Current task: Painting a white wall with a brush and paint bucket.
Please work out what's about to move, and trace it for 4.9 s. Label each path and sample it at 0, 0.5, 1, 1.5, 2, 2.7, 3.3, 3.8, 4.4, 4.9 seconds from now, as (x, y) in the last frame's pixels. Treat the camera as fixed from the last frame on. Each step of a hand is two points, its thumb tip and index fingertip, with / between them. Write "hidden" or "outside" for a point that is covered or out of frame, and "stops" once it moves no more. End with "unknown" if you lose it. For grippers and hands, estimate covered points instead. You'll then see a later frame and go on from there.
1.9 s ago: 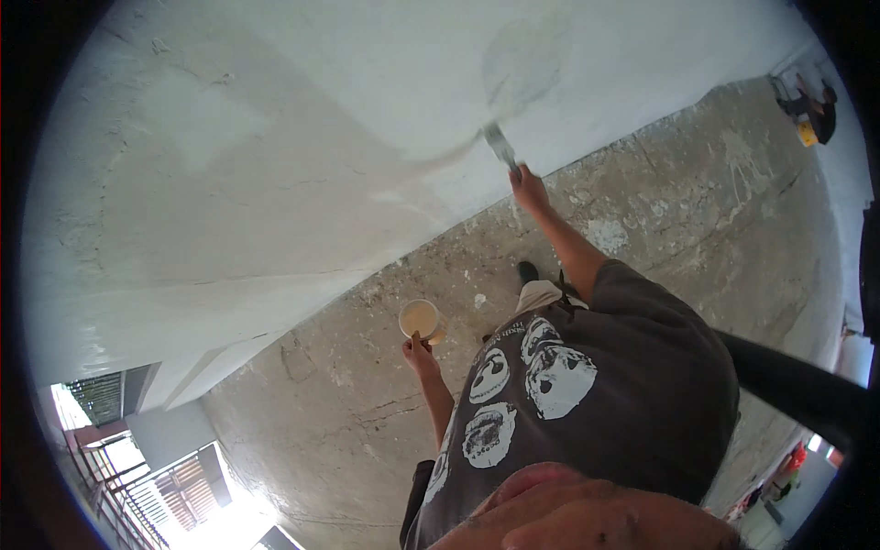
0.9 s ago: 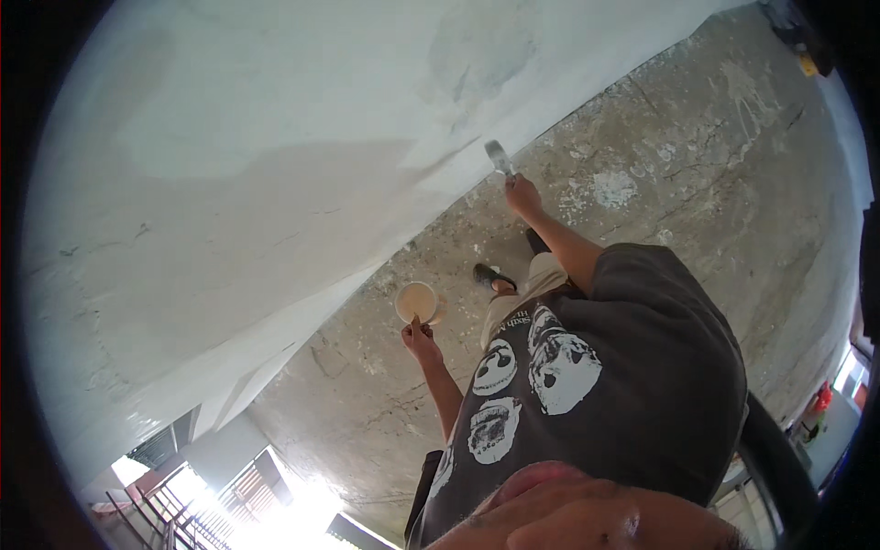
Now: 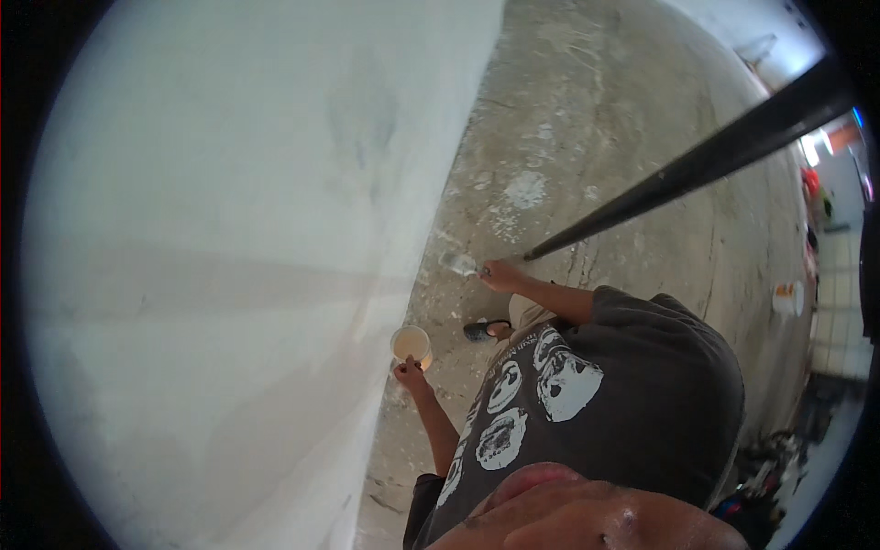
paint brush with dark handle: (467, 267) (566, 257) (699, 250) (728, 225) (709, 148) (713, 93) (718, 56) (696, 17) (706, 19) (714, 16)
small paint bucket with white rim: (411, 346) (516, 299) (660, 252) (708, 218) (697, 142) (693, 92) (703, 56) (686, 21) (694, 20) (704, 15)
left hand: (410, 355)/(408, 364) (511, 308)/(503, 317) (656, 255)/(649, 258) (705, 218)/(699, 214) (694, 138)/(687, 133) (689, 87)/(685, 83) (699, 53)/(695, 49) (682, 17)/(679, 15) (690, 16)/(687, 13) (701, 12)/(697, 9)
right hand: (480, 274)/(487, 271) (582, 267)/(577, 260) (708, 259)/(703, 255) (734, 237)/(729, 234) (716, 156)/(711, 152) (716, 94)/(713, 93) (719, 56)/(717, 57) (694, 15)/(694, 17) (703, 16)/(704, 17) (712, 13)/(712, 15)

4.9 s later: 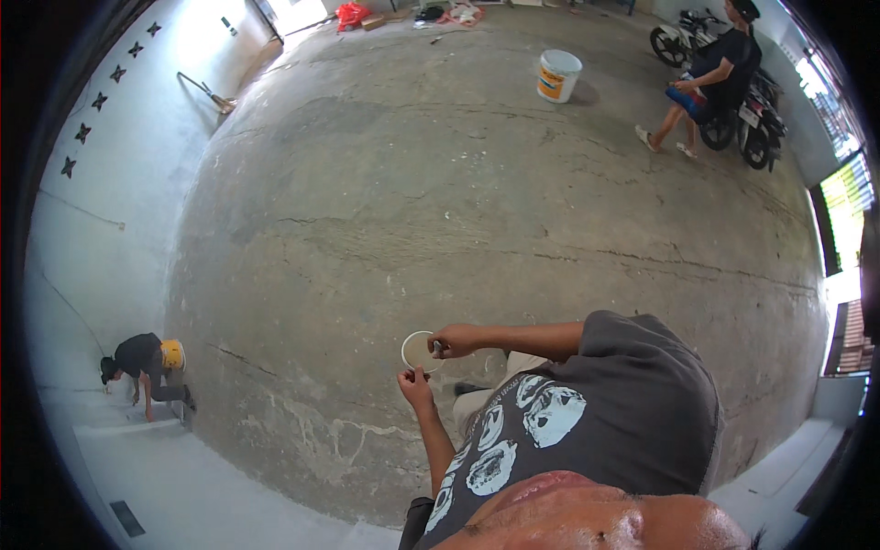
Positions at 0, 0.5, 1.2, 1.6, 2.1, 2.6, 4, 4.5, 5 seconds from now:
paint brush with dark handle: (435, 345) (329, 335) (270, 263) (251, 238) (238, 200) (221, 162) (210, 124) (193, 136) (186, 135)
small paint bucket with white rim: (422, 352) (337, 339) (276, 290) (261, 263) (246, 226) (226, 189) (216, 150) (196, 152) (191, 154)
left hand: (418, 365)/(412, 373) (333, 348)/(327, 354) (270, 298)/(266, 304) (259, 272)/(257, 279) (242, 234)/(240, 240) (221, 195)/(218, 198) (213, 154)/(211, 157) (195, 155)/(192, 158) (189, 156)/(188, 161)
right hand: (436, 361)/(433, 352) (330, 343)/(329, 336) (270, 263)/(271, 261) (253, 236)/(255, 238) (238, 194)/(241, 196) (221, 160)/(224, 162) (213, 117)/(214, 119) (193, 132)/(196, 131) (186, 132)/(189, 131)

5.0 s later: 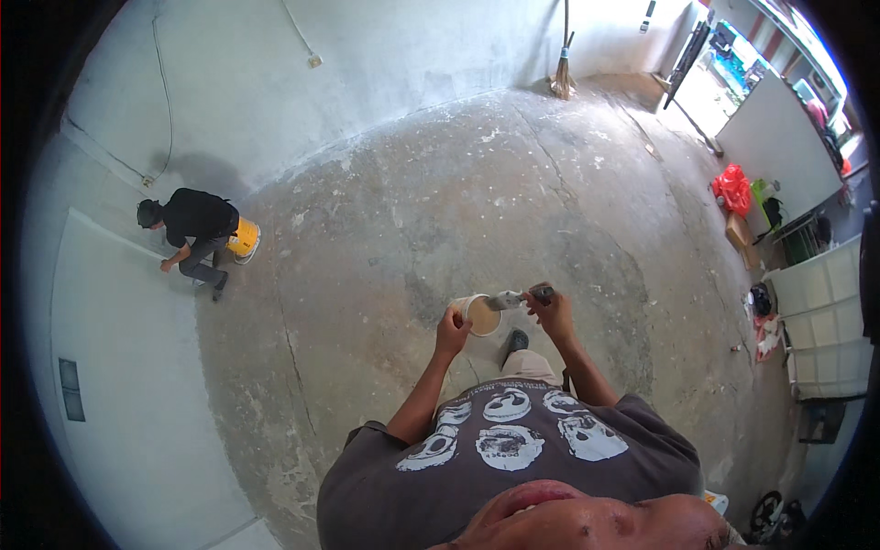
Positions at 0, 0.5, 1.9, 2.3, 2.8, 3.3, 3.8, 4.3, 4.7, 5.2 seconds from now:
paint brush with dark handle: (518, 298) (516, 226) (440, 101) (457, 81) (415, 58) (418, 44) (441, 37) (422, 31) (399, 28) (404, 23)
small paint bucket with white rim: (478, 315) (474, 244) (424, 126) (441, 102) (407, 78) (394, 74) (419, 67) (403, 57) (381, 50) (391, 49)
left hand: (472, 318)/(460, 317) (466, 251)/(457, 257) (419, 130)/(413, 135) (435, 106)/(428, 110) (398, 80)/(393, 83) (388, 75)/(381, 78) (414, 68)/(408, 71) (397, 58)/(392, 61) (375, 52)/(370, 54) (385, 51)/(381, 54)
right hand: (528, 294)/(532, 295) (530, 222)/(526, 218) (446, 100)/(444, 100) (462, 79)/(461, 80) (420, 58)/(418, 58) (425, 43)/(424, 45) (446, 36)/(445, 37) (428, 30)/(427, 30) (405, 28)/(405, 28) (410, 21)/(409, 22)

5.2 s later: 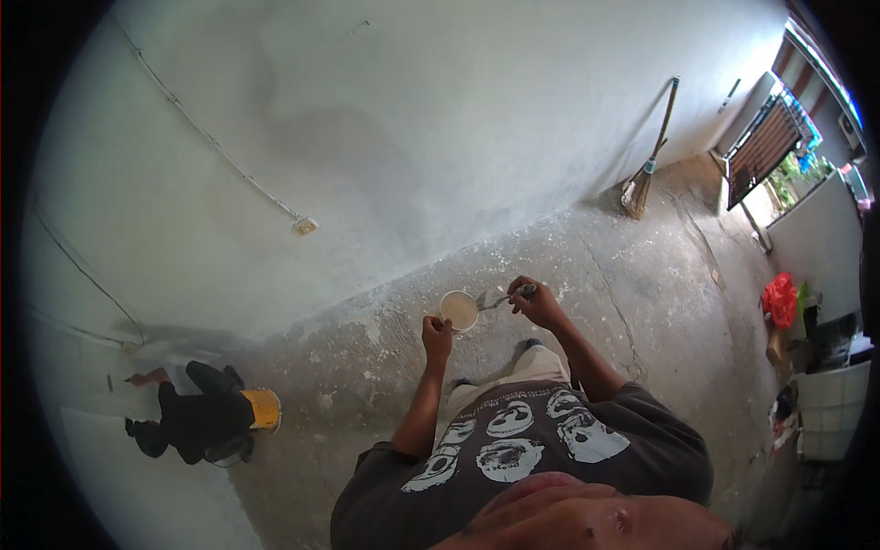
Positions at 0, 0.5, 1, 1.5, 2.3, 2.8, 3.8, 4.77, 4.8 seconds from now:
paint brush with dark handle: (500, 297) (550, 277) (550, 136) (492, 7) (464, 86) outside (451, 17) (476, 103) (475, 98)
small paint bucket with white rim: (458, 311) (475, 293) (479, 250) (430, 230) (424, 221) (433, 227) (406, 224) (387, 220) (387, 219)
left hand: (448, 320)/(439, 323) (467, 299)/(459, 306) (470, 259)/(463, 265) (419, 238)/(412, 244) (416, 229)/(410, 235) (424, 236)/(419, 242) (400, 229)/(395, 237) (380, 226)/(374, 232) (381, 224)/(375, 230)
right hand: (514, 298)/(511, 295) (563, 267)/(558, 267) (564, 144)/(558, 136) (502, 25)/(500, 20) (471, 91)/(473, 88) outside (460, 17)/(463, 14) (478, 107)/(479, 105) (477, 101)/(478, 99)

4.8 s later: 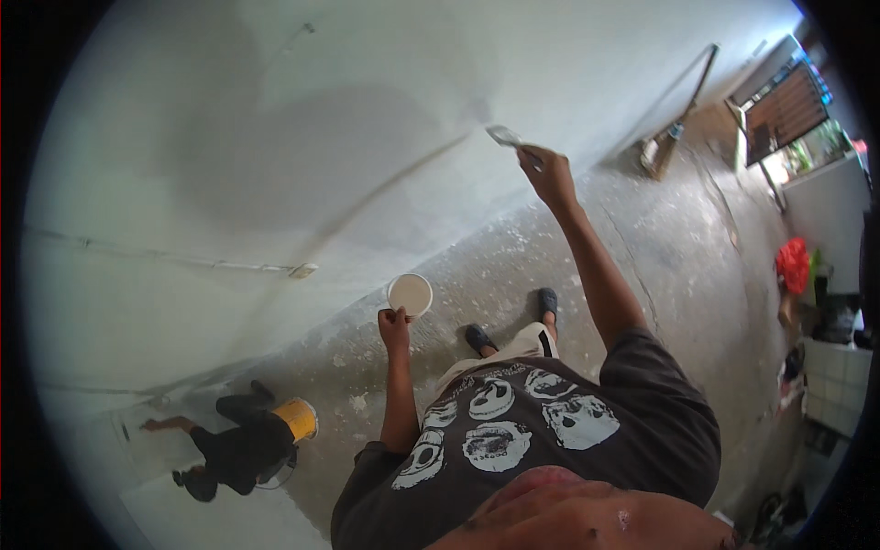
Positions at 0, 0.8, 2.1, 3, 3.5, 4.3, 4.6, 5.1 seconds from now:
paint brush with dark handle: (514, 142) (533, 121) (555, 70) (696, 206) (720, 220) (756, 201) (758, 196) (763, 191)
small paint bucket with white rim: (408, 296) (507, 268) (519, 188) (666, 190) (720, 206) (756, 187) (758, 182) (762, 179)
left hand: (403, 305)/(397, 311) (498, 280)/(492, 287) (509, 193)/(501, 197) (659, 183)/(652, 177) (718, 201)/(713, 194) (753, 177)/(749, 170) (755, 175)/(751, 168) (760, 172)/(756, 165)
right hand: (519, 150)/(519, 142) (551, 157)/(547, 142) (567, 86)/(562, 88) (704, 206)/(694, 211) (641, 280)/(632, 286) (699, 242)/(690, 249) (713, 234)/(705, 243) (739, 264)/(734, 267)

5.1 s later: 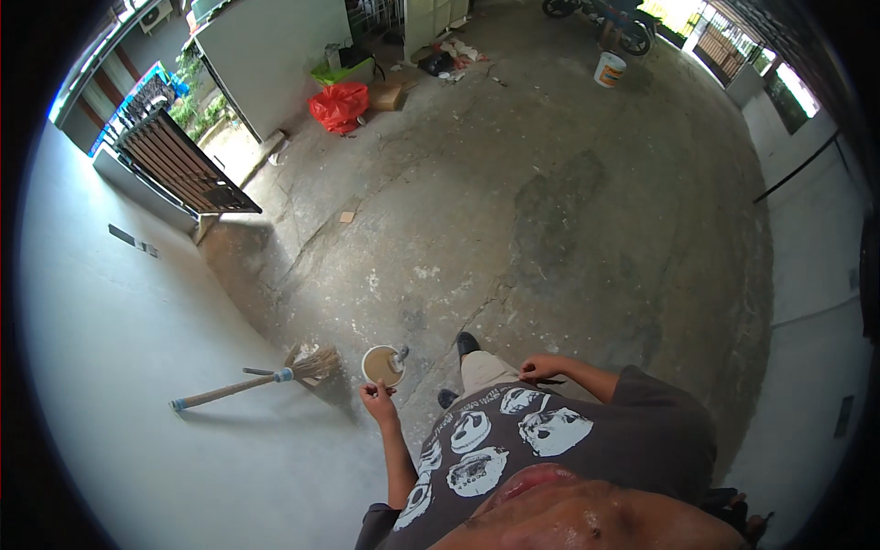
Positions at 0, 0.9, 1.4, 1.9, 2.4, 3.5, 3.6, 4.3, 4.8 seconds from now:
paint brush with dark handle: (399, 359) (379, 254) (330, 203) (310, 194) (286, 162) (290, 127) (285, 130) (241, 141) (229, 158)
small paint bucket with white rim: (382, 367) (363, 263) (314, 208) (296, 202) (278, 167) (282, 132) (277, 136) (233, 145) (222, 163)
black smartphone: hidden hidden hidden hidden (500, 71) (489, 44) (480, 41) (403, 41) (372, 42)
left hand: (377, 378)/(371, 385) (357, 273)/(352, 281) (308, 217)/(303, 223) (290, 210)/(285, 216) (275, 173)/(274, 179) (276, 137)/(274, 142) (271, 140)/(269, 145) (227, 151)/(225, 156) (217, 169)/(215, 174)
right hand: (519, 380)/(522, 379) (505, 305)/(503, 300) (459, 307)/(462, 306) (439, 237)/(448, 254) (515, 64)/(496, 68) (503, 37)/(489, 35) (494, 35)/(480, 33) (409, 34)/(407, 32) (379, 33)/(376, 33)

